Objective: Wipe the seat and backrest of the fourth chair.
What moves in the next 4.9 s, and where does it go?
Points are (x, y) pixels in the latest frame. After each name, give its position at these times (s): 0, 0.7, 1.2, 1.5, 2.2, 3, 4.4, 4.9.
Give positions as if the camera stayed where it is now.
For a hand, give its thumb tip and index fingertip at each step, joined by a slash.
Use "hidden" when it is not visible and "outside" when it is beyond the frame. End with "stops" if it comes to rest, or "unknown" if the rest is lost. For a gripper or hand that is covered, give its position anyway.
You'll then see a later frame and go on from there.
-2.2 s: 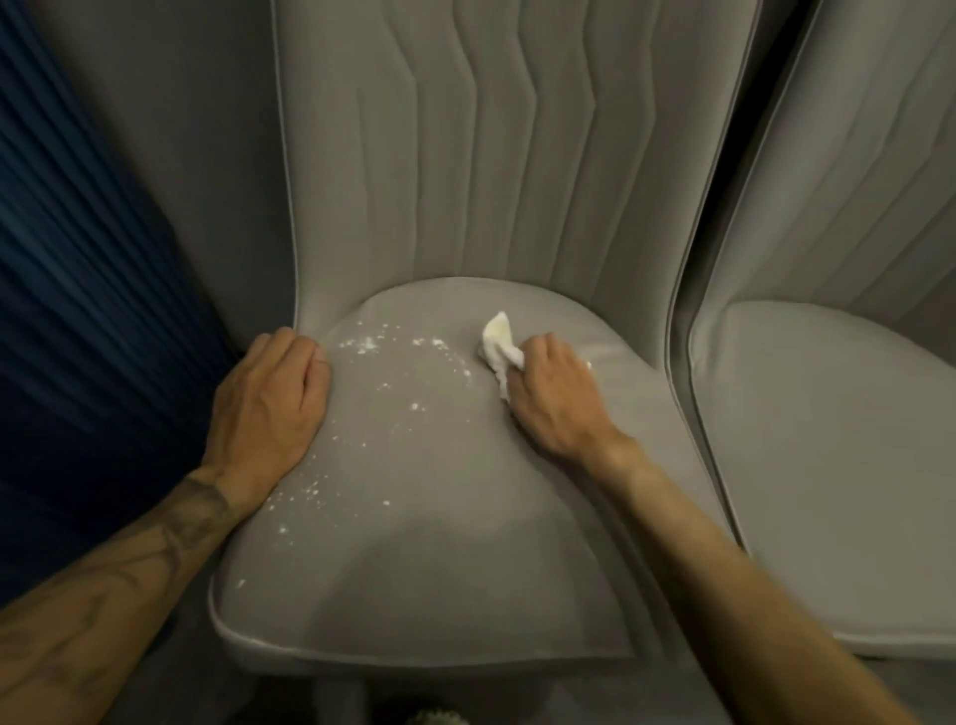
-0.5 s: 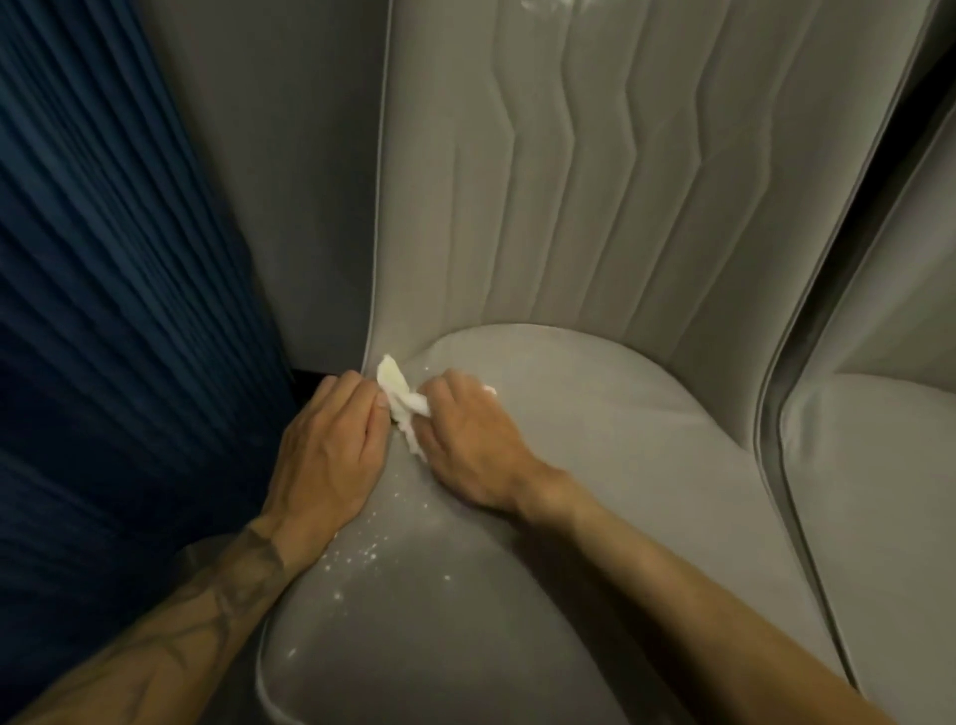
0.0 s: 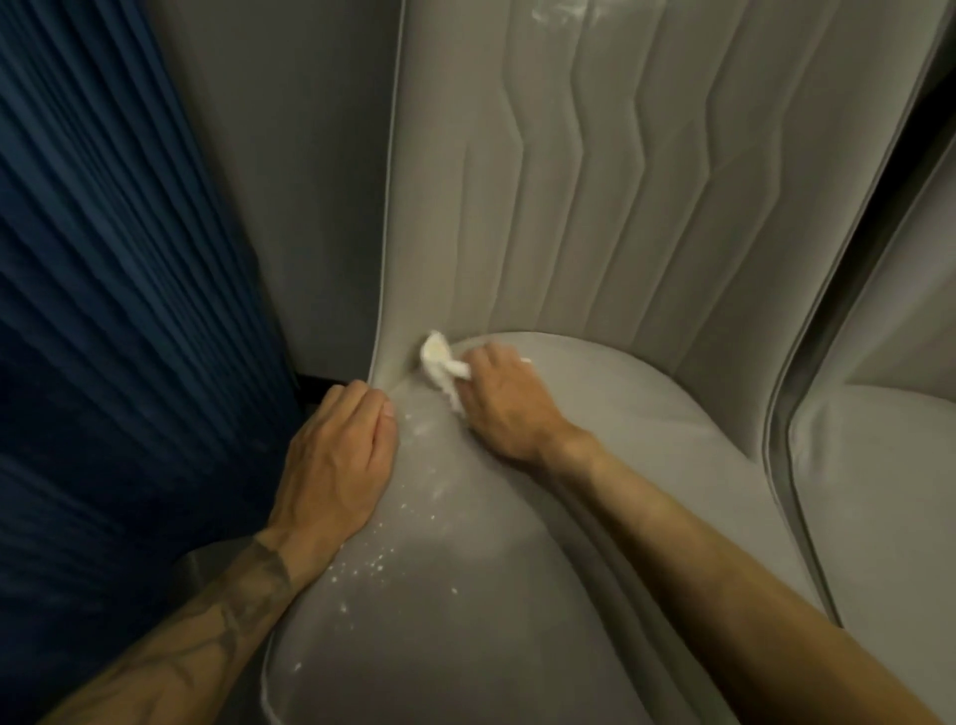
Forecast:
white cloth: (444, 365) (404, 395) (517, 322) (480, 340) (452, 334) (322, 479) (250, 630) (294, 663)
left hand: (381, 405)/(374, 437) (370, 400)/(364, 425) (369, 400)/(366, 426) (369, 403)/(368, 428) (367, 398)/(366, 424) (319, 499)/(327, 477) (309, 535)/(304, 534) (316, 515)/(321, 507)
right hand: (463, 375)/(474, 368) (423, 396)/(433, 389) (538, 331)/(552, 330) (497, 351)/(499, 345) (462, 348)/(470, 328) (344, 491)/(352, 475) (254, 673)/(277, 615) (306, 708)/(331, 669)

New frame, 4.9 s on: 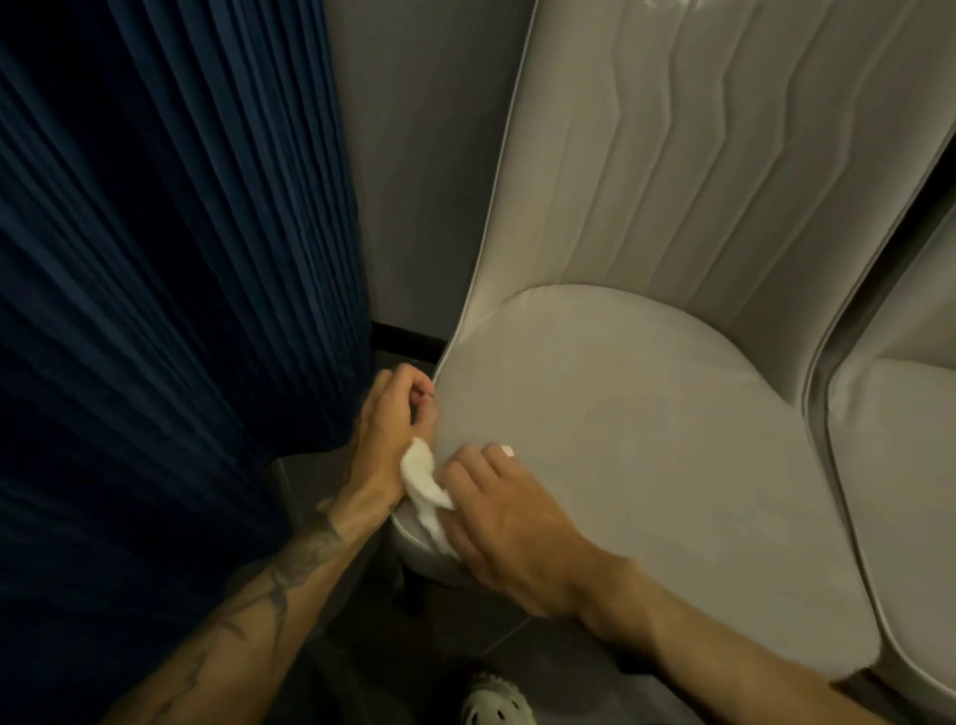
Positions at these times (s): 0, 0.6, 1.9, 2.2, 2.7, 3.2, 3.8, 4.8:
white cloth: (424, 486) (539, 458) (514, 451) (504, 412) (369, 527) (436, 416) (561, 266) (702, 111)
left hand: (424, 404)/(429, 398) (430, 399)/(431, 396) (429, 399)/(427, 399) (432, 399)/(434, 398) (425, 403)/(428, 400) (435, 370)/(427, 393) (483, 315)/(472, 327) (538, 180)/(520, 140)
right hand: (437, 511)/(446, 498) (553, 474)/(558, 474) (534, 481)/(542, 479) (517, 442)/(526, 439) (398, 533)/(397, 507) (460, 415)/(468, 407) (557, 281)/(561, 265) (707, 139)/(712, 132)

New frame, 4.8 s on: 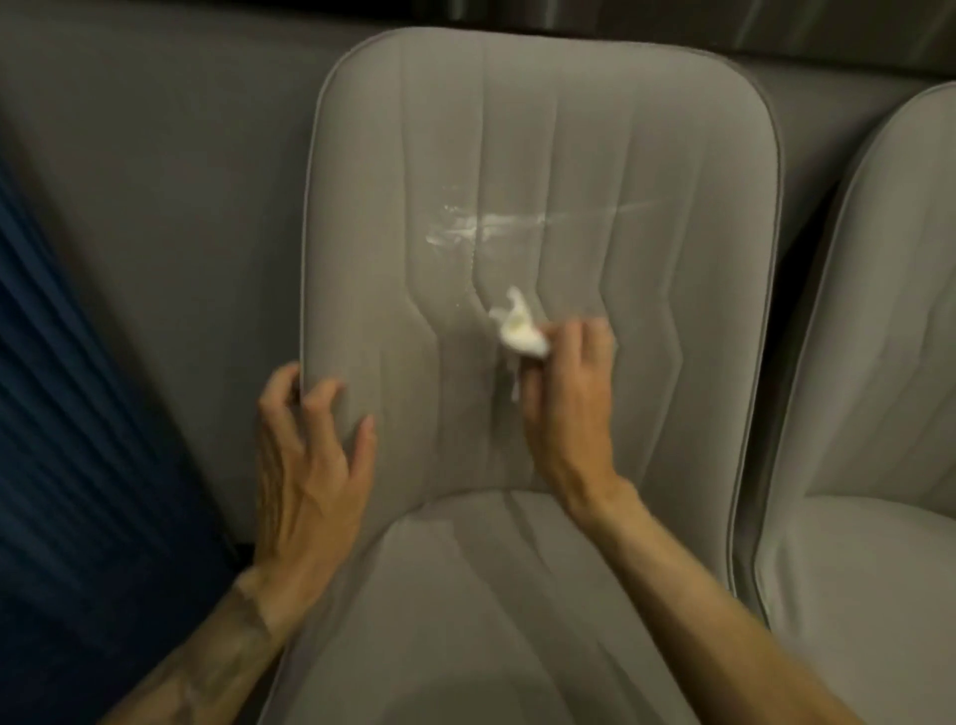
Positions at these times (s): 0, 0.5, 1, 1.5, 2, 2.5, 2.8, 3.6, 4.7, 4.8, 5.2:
white cloth: (521, 332) (560, 233) (600, 169) (539, 232) (475, 278) (535, 139) (457, 267) (435, 149) (420, 344) (514, 240) (566, 271)
left hand: (362, 422)/(327, 386) (384, 334)/(340, 278) (386, 336)/(344, 279) (387, 337)/(344, 281) (386, 338)/(344, 284) (384, 335)/(345, 282) (385, 334)/(347, 281) (375, 330)/(347, 283) (351, 348)/(344, 314) stops
right hand: (536, 358)/(538, 352) (575, 251)/(590, 235) (601, 191)/(622, 185) (551, 256)/(565, 241) (498, 287)/(502, 260) (538, 169)/(554, 150) (474, 274)/(481, 250) (444, 183)/(459, 157) (433, 351)/(440, 324) (522, 262)/(530, 243) (567, 292)/(579, 276)

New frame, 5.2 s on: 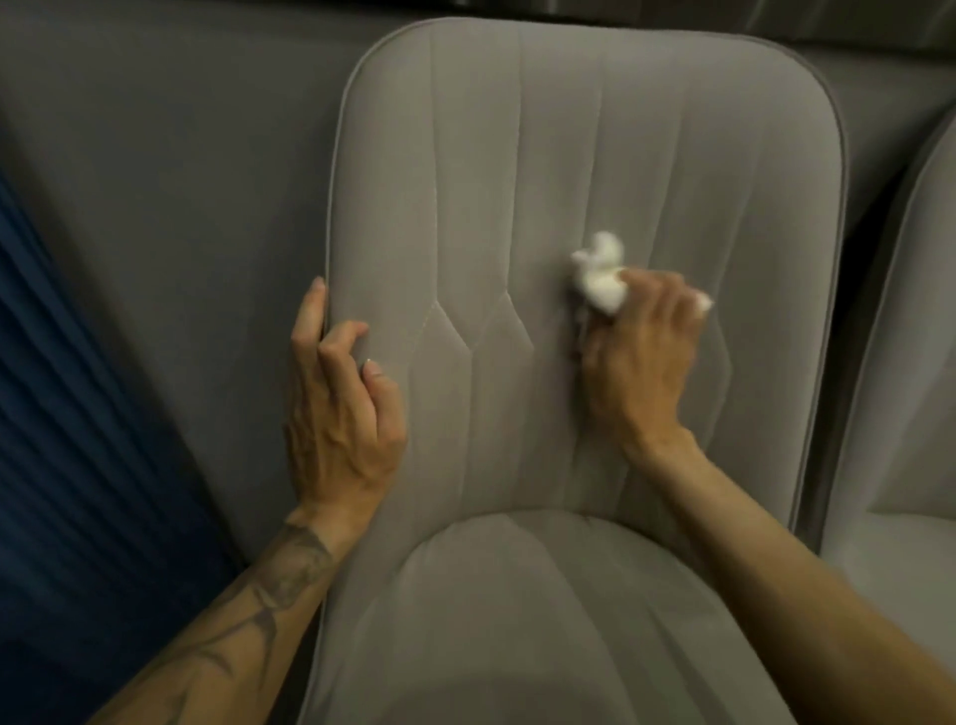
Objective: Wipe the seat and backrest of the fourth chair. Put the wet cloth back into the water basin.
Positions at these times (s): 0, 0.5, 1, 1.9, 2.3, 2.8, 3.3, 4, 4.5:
white cloth: (602, 278) (664, 300) (590, 162) (458, 513) (404, 552) outside hidden hidden hidden
left hand: (365, 365)/(361, 327) (364, 364)/(360, 327) (362, 363)/(356, 325) (333, 608)/(315, 538) (296, 695)/(305, 622) outside unknown
right hand: (602, 301)/(617, 283) (663, 314)/(673, 307) (590, 201)/(607, 188) (468, 521)/(478, 517) (418, 557)/(429, 552) outside unknown

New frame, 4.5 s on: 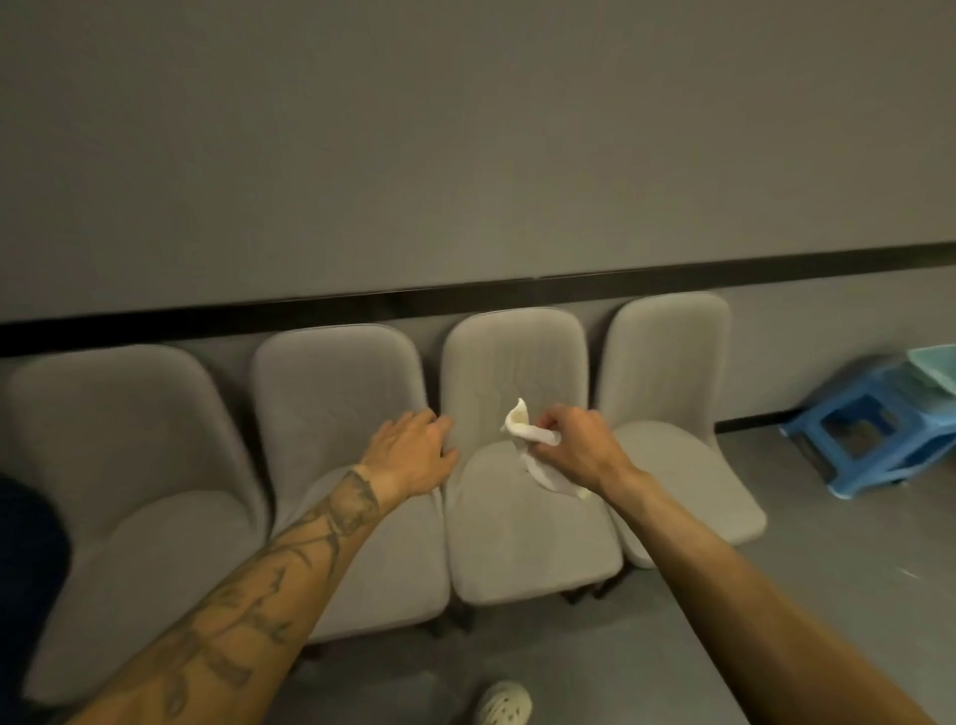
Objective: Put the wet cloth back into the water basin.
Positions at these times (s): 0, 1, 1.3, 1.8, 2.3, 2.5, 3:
white cloth: (530, 438) (943, 351) outside outside outside outside outside
left hand: (455, 447)/(446, 421) (893, 356)/(855, 340) (949, 316)/(913, 304) outside outside outside (955, 362)/(927, 358)
right hand: (534, 445)/(539, 441) (946, 350)/(948, 351) outside outside outside outside outside

